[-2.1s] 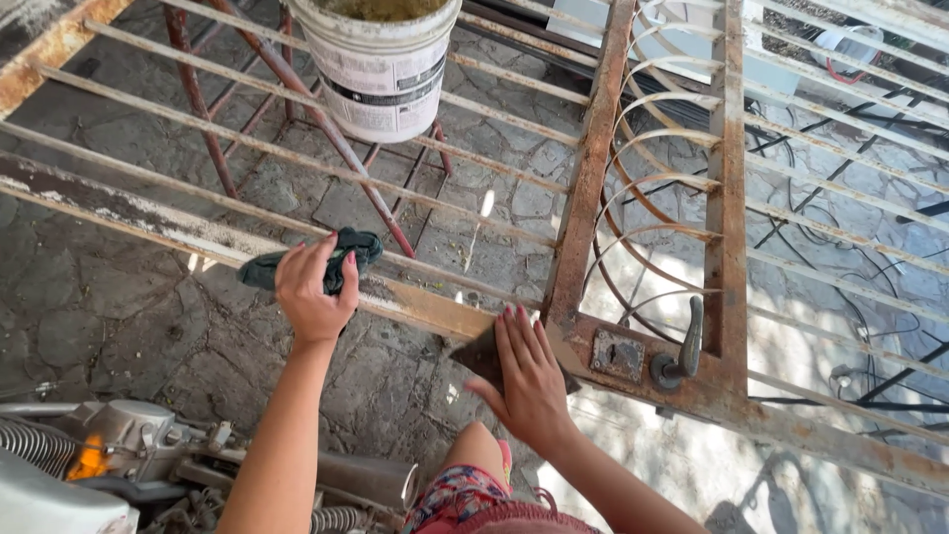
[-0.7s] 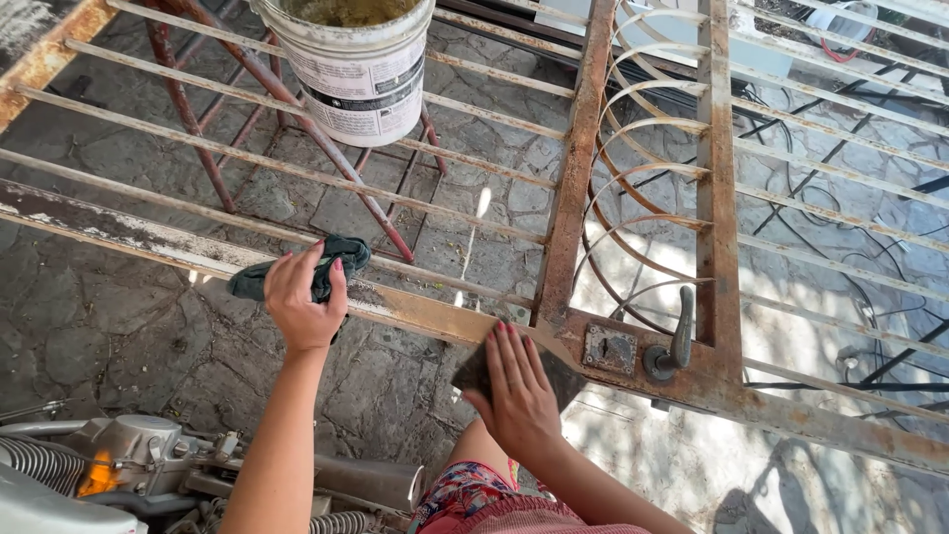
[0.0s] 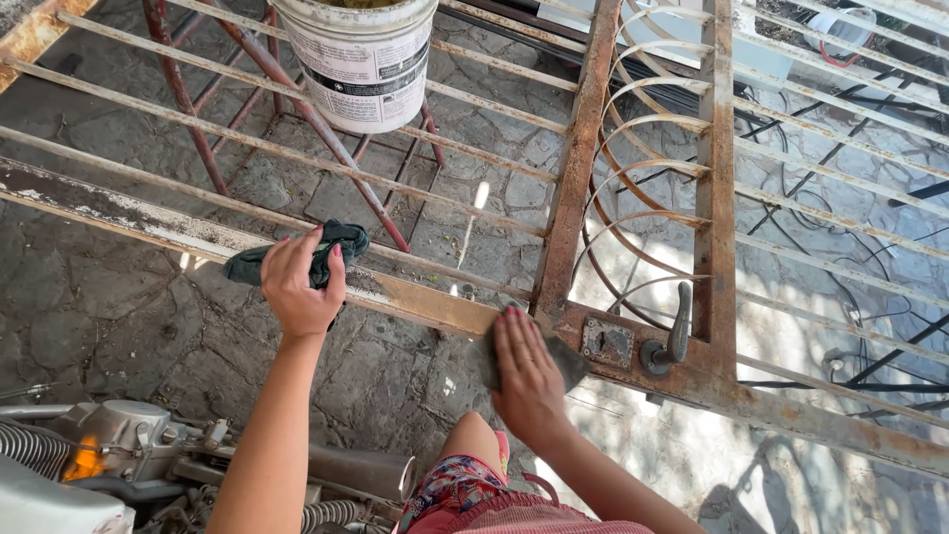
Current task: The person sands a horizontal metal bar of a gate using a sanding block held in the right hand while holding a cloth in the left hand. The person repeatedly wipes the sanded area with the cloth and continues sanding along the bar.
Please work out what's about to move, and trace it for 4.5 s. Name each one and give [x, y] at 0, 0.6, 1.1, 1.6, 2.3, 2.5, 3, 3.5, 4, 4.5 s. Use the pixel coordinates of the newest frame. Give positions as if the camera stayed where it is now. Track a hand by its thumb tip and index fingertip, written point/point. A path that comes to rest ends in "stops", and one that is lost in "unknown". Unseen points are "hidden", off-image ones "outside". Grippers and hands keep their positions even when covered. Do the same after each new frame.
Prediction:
dark square sandpaper sheet: [531, 359] [543, 360] [512, 366] [513, 343] [486, 342] [493, 339] [478, 348] [504, 339] [514, 364] [538, 360]
right hand: [488, 374]/[500, 320] [483, 384]/[512, 326] [466, 391]/[478, 337] [469, 362]/[484, 307] [418, 368]/[444, 309] [433, 362]/[460, 303] [430, 377]/[437, 317] [454, 367]/[472, 303] [463, 396]/[481, 333] [485, 377]/[510, 321]

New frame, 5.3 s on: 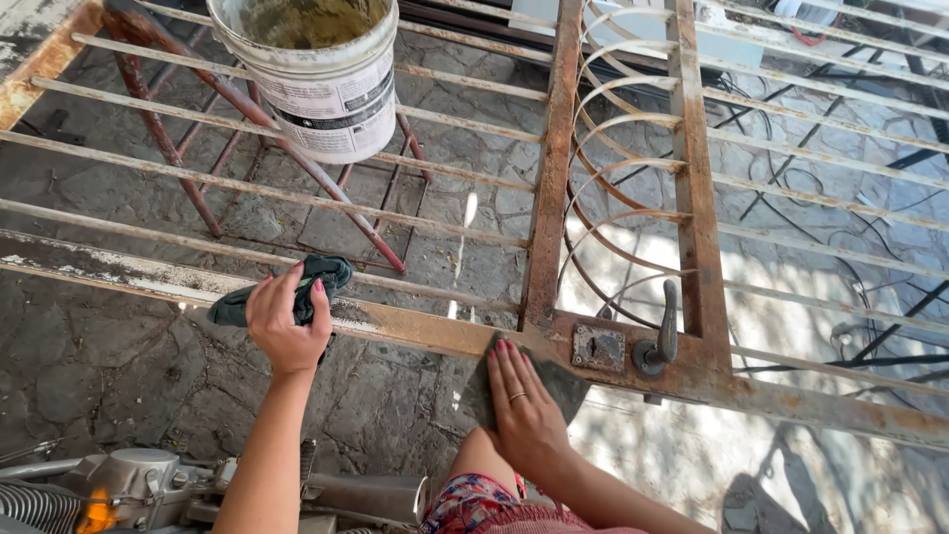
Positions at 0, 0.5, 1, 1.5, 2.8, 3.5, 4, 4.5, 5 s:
dark square sandpaper sheet: [522, 386] [510, 363] [541, 388] [516, 373] [495, 372] [492, 378] [529, 376] [548, 390] [522, 388]
right hand: [471, 419]/[491, 356] [450, 383]/[478, 327] [507, 404]/[508, 353] [465, 387]/[488, 333] [423, 400]/[461, 328] [435, 407]/[452, 344] [472, 390]/[499, 331] [495, 412]/[514, 353] [468, 397]/[486, 341]

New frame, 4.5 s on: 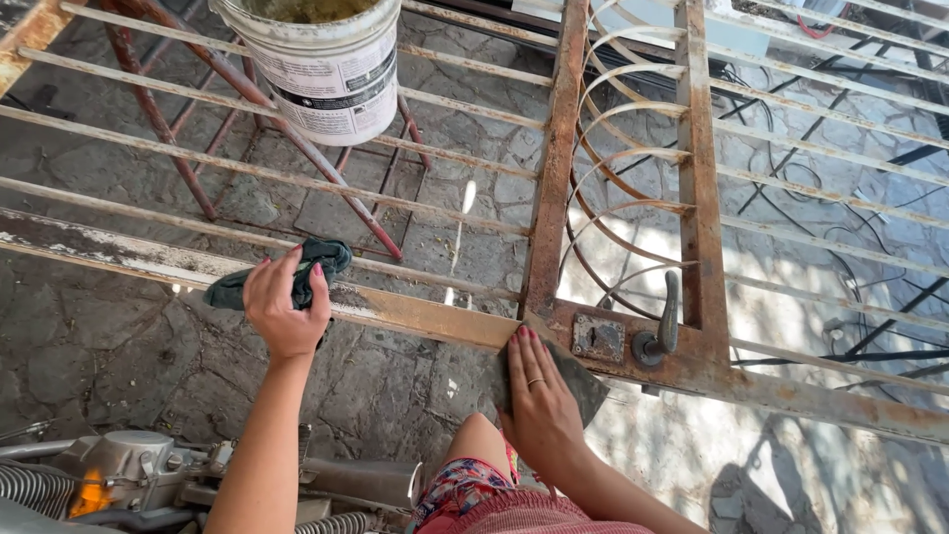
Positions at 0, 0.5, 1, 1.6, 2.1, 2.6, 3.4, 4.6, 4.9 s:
dark square sandpaper sheet: [546, 378] [520, 376] [532, 370] [532, 370] [494, 356] [498, 357] [449, 344] [542, 375] [542, 376]
right hand: [492, 399]/[512, 340] [466, 384]/[485, 329] [476, 379]/[498, 325] [480, 389]/[493, 328] [431, 376]/[442, 322] [444, 378]/[458, 317] [390, 364]/[403, 309] [475, 376]/[509, 325] [481, 375]/[510, 326]

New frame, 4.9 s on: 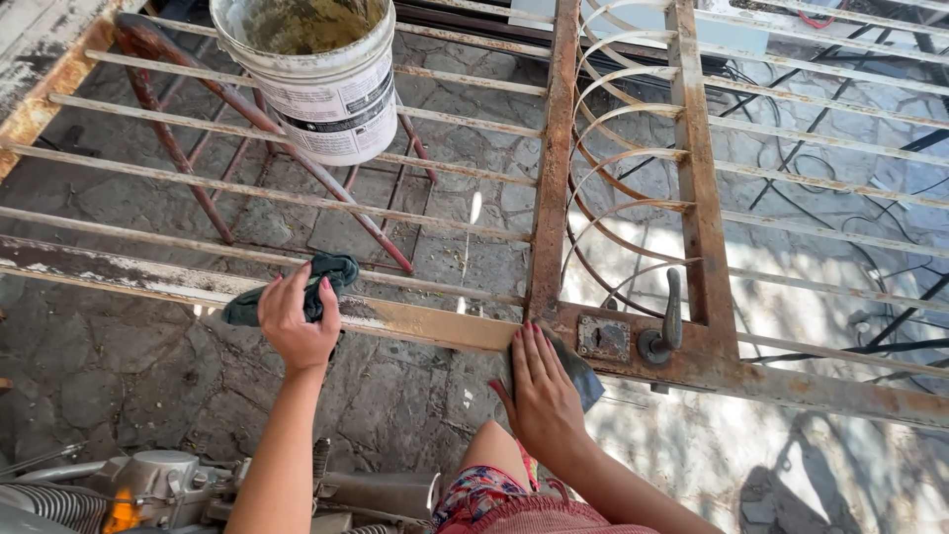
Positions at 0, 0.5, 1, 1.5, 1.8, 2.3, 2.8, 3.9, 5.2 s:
dark square sandpaper sheet: [550, 381] [529, 384] [537, 356] [536, 377] [521, 375] [512, 340] [519, 363] [536, 349] [560, 370]
right hand: [490, 382]/[516, 333] [463, 393]/[489, 344] [476, 368]/[500, 321] [472, 401]/[488, 348] [459, 403]/[475, 347] [450, 353]/[470, 312] [456, 385]/[472, 340] [470, 376]/[492, 321] [495, 410]/[507, 352]

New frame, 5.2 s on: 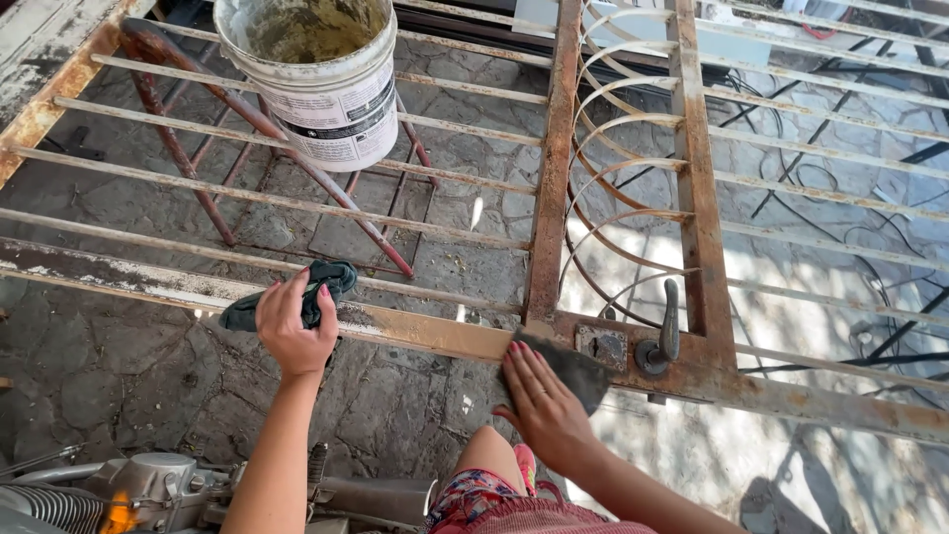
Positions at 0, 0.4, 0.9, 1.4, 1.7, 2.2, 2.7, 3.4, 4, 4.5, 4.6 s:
dark square sandpaper sheet: [556, 377] [556, 358] [523, 368] [515, 343] [506, 338] [502, 352] [466, 332] [445, 346] [471, 349] [609, 318] [644, 334]
left hand: [321, 288]/[309, 273] [319, 287]/[310, 273] [324, 288]/[308, 275] [325, 284]/[310, 269] [325, 281]/[310, 268] [327, 286]/[313, 272] [326, 287]/[309, 272] [327, 284]/[311, 271] [332, 288]/[315, 272] [331, 284]/[311, 268] [343, 302]/[316, 272]
right hand: [491, 416]/[503, 358] [491, 384]/[507, 336] [453, 394]/[469, 348] [451, 368]/[465, 326] [445, 366]/[453, 325] [439, 395]/[444, 350] [398, 366]/[409, 322] [377, 383]/[385, 339] [406, 385]/[414, 340] [621, 333]/[621, 334] [701, 303]/[665, 331]

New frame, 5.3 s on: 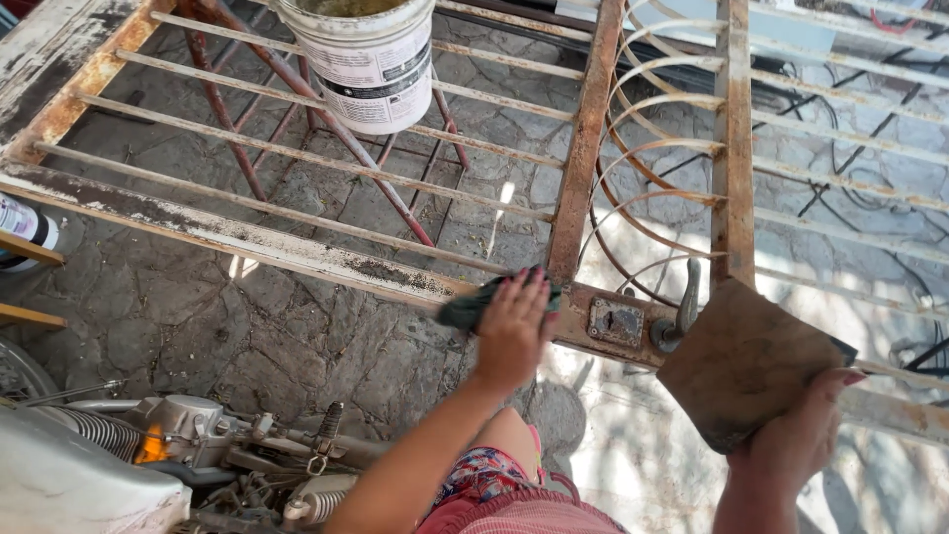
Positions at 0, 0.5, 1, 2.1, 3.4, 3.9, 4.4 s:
dark green cloth: [497, 303] [360, 267] [417, 290] [443, 285] [289, 238] stops
dark square sandpaper sheet: [753, 365] [796, 375] [834, 392] [737, 368] [658, 337] [560, 320] [564, 313]
left hand: [556, 311]/[551, 283] [378, 288]/[381, 264] [424, 317]/[441, 295] [484, 307]/[483, 272] [313, 243]/[315, 233] [303, 204]/[305, 202] [304, 206]/[304, 202]
right hand: [865, 370]/[822, 379] [911, 398]/[865, 396] outside/[905, 423] [845, 337]/[779, 331] [660, 308]/[654, 313] [521, 386]/[532, 302] [619, 340]/[598, 319]

